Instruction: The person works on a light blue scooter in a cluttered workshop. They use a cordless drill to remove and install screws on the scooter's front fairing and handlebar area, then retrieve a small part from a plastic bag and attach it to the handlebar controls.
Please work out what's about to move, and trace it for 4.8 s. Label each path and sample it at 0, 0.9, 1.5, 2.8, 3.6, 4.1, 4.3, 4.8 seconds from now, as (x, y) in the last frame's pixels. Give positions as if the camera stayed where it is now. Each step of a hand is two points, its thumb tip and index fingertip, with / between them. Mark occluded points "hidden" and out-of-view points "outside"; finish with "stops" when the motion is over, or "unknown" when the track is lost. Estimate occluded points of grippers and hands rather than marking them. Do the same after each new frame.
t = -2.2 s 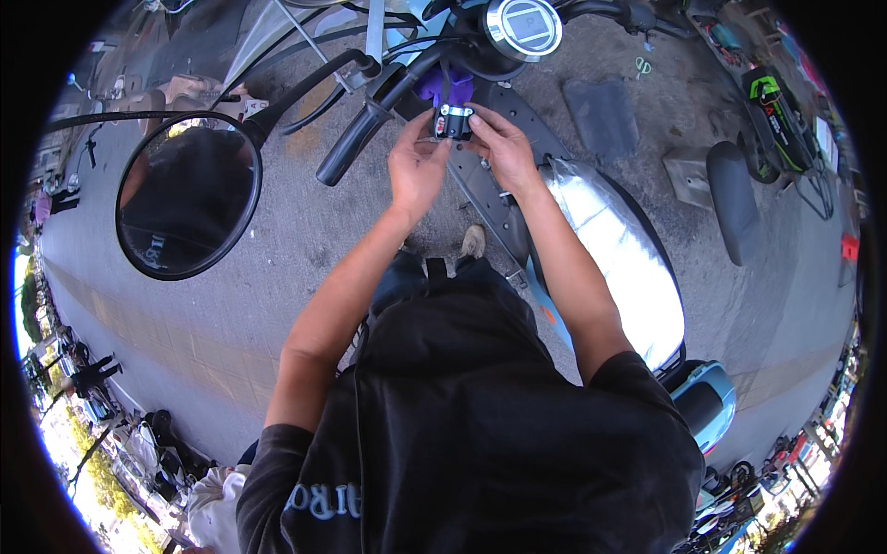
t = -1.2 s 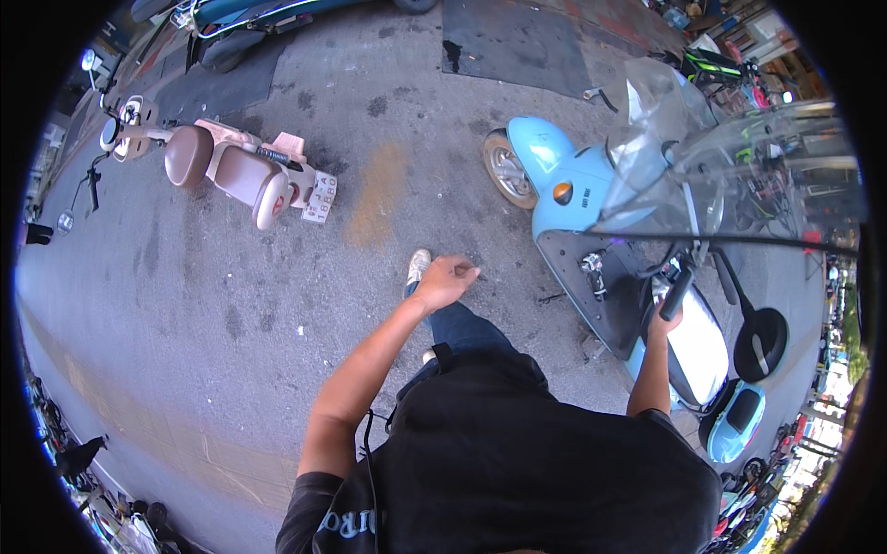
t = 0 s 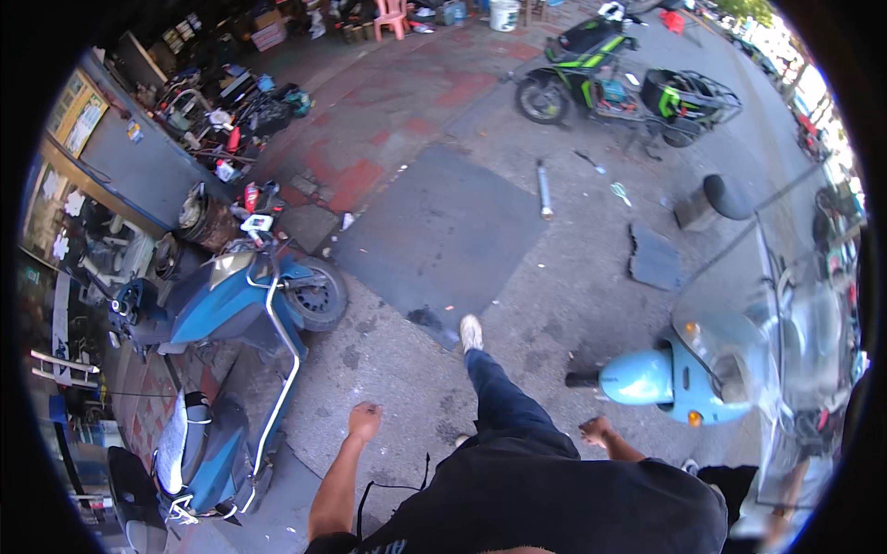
small thin metal tool: hidden hidden hidden hidden hidden (200, 111) (224, 89) (299, 36)
left hand: (380, 405)/(377, 407) (322, 191)/(320, 198) (307, 112)/(302, 117) (271, 61)/(279, 62) (306, 43)/(312, 40) (311, 21)/(315, 19) (313, 22)/(316, 20) (302, 27)/(302, 29)
right hand: (581, 437)/(583, 438) (435, 118)/(440, 122) (444, 82)/(447, 83) (336, 32)/(340, 31) (213, 87)/(215, 88) (202, 109)/(202, 111) (213, 110)/(213, 111) (296, 36)/(297, 39)

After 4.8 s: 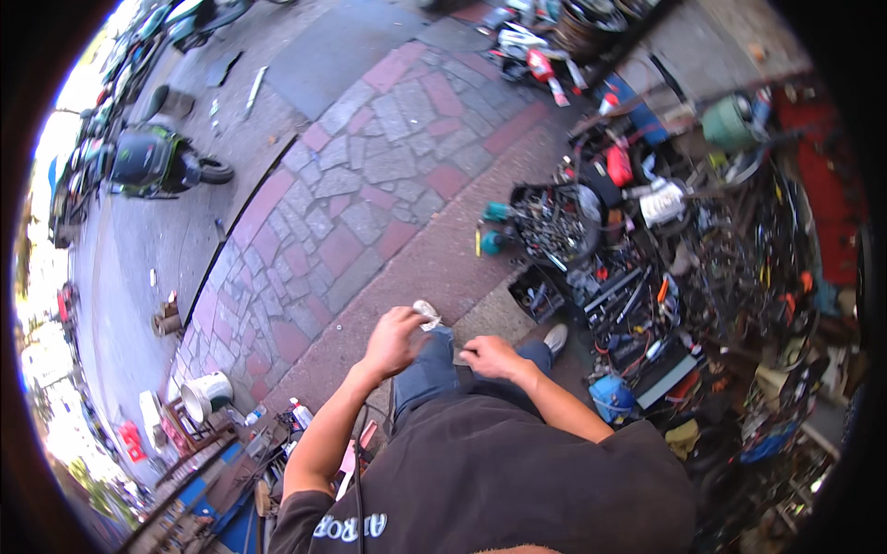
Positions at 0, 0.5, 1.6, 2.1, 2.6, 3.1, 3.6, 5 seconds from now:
small thin metal tool: (462, 352) (335, 216) hidden outside outside outside outside outside
left hand: (422, 336)/(421, 323) (325, 220)/(325, 229) outside outside outside outside outside outside
right hand: (468, 352)/(470, 352) (352, 214)/(354, 209) outside outside outside outside outside outside

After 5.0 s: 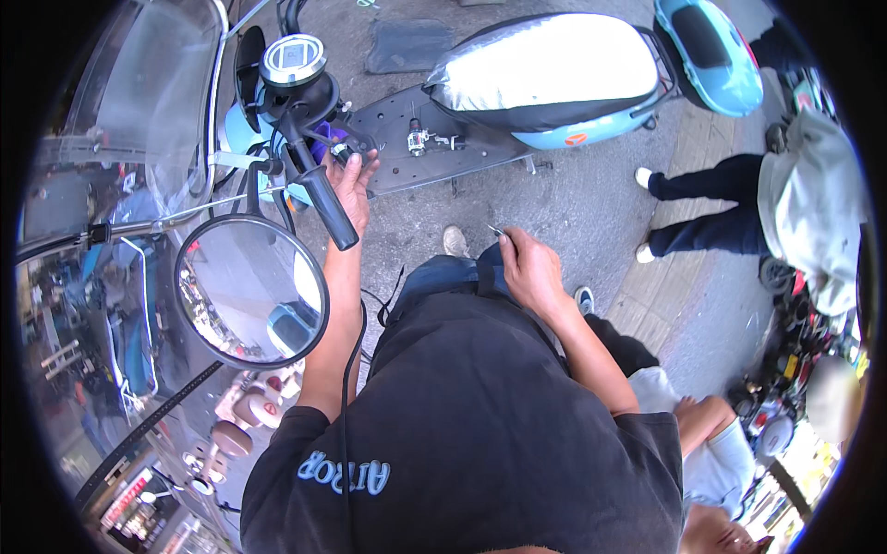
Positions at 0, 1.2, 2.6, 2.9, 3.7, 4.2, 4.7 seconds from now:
black handlebar switch housing: (342, 152) (367, 134) (365, 97) stops
small thin metal tool: (496, 231) (376, 104) (379, 120) (382, 117) hidden hidden hidden
left hand: (356, 154)/(342, 138) (338, 117)/(370, 110) (330, 88)/(359, 81) stops
right hand: (501, 238)/(502, 234) (367, 114)/(380, 122) (373, 130)/(391, 137) (376, 125)/(393, 134) (369, 132)/(382, 138) stops

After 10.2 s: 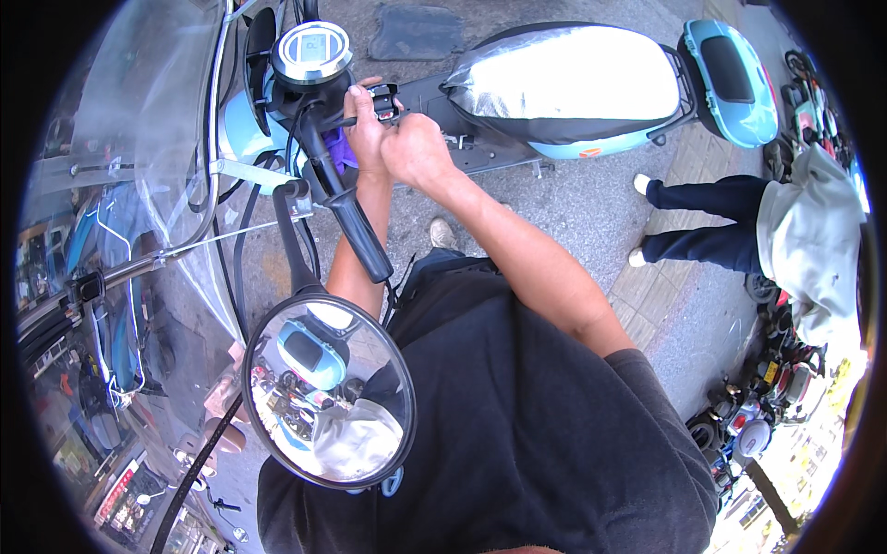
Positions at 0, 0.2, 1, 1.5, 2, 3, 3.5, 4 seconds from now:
black handlebar switch housing: (383, 101) (382, 101) (381, 100) (381, 101) (380, 100) (380, 102) (371, 113) (368, 146)
left hand: (352, 87)/(377, 82) (351, 87)/(376, 83) (348, 85)/(374, 80) (349, 86)/(374, 81) (349, 86)/(373, 81) (346, 87)/(373, 81) (343, 92)/(367, 88) (335, 129)/(366, 125)
right hand: (388, 130)/(398, 143) (386, 131)/(396, 143) (388, 128)/(397, 139) (387, 129)/(396, 140) (385, 128)/(395, 140) (425, 141)/(425, 155) (464, 183)/(467, 185) (544, 213)/(542, 214)

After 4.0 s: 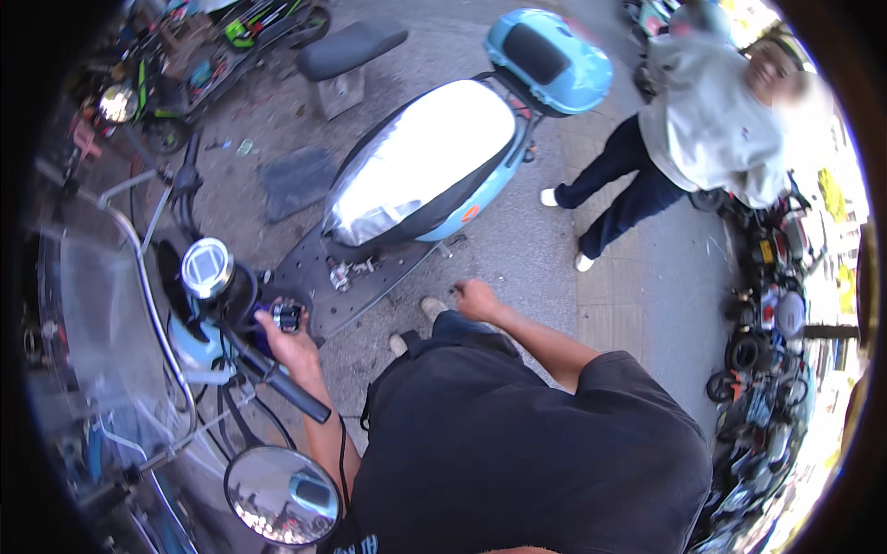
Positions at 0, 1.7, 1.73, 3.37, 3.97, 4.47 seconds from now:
black handlebar switch housing: (286, 317) (287, 339) (287, 340) (293, 344) (293, 322) (296, 305)
white and black cordless drill: (341, 274) (341, 274) (341, 274) (396, 302) (446, 294) (392, 304)
left hand: (255, 316)/(277, 301) (303, 332)/(275, 331) (302, 331)/(275, 330) (308, 336)/(284, 337) (275, 310)/(294, 300) (274, 297)/(291, 287)
right hand: (454, 292)/(455, 292) (430, 549)/outside (421, 544)/outside (402, 319)/(402, 312) (435, 328)/(429, 311) (399, 339)/(386, 323)

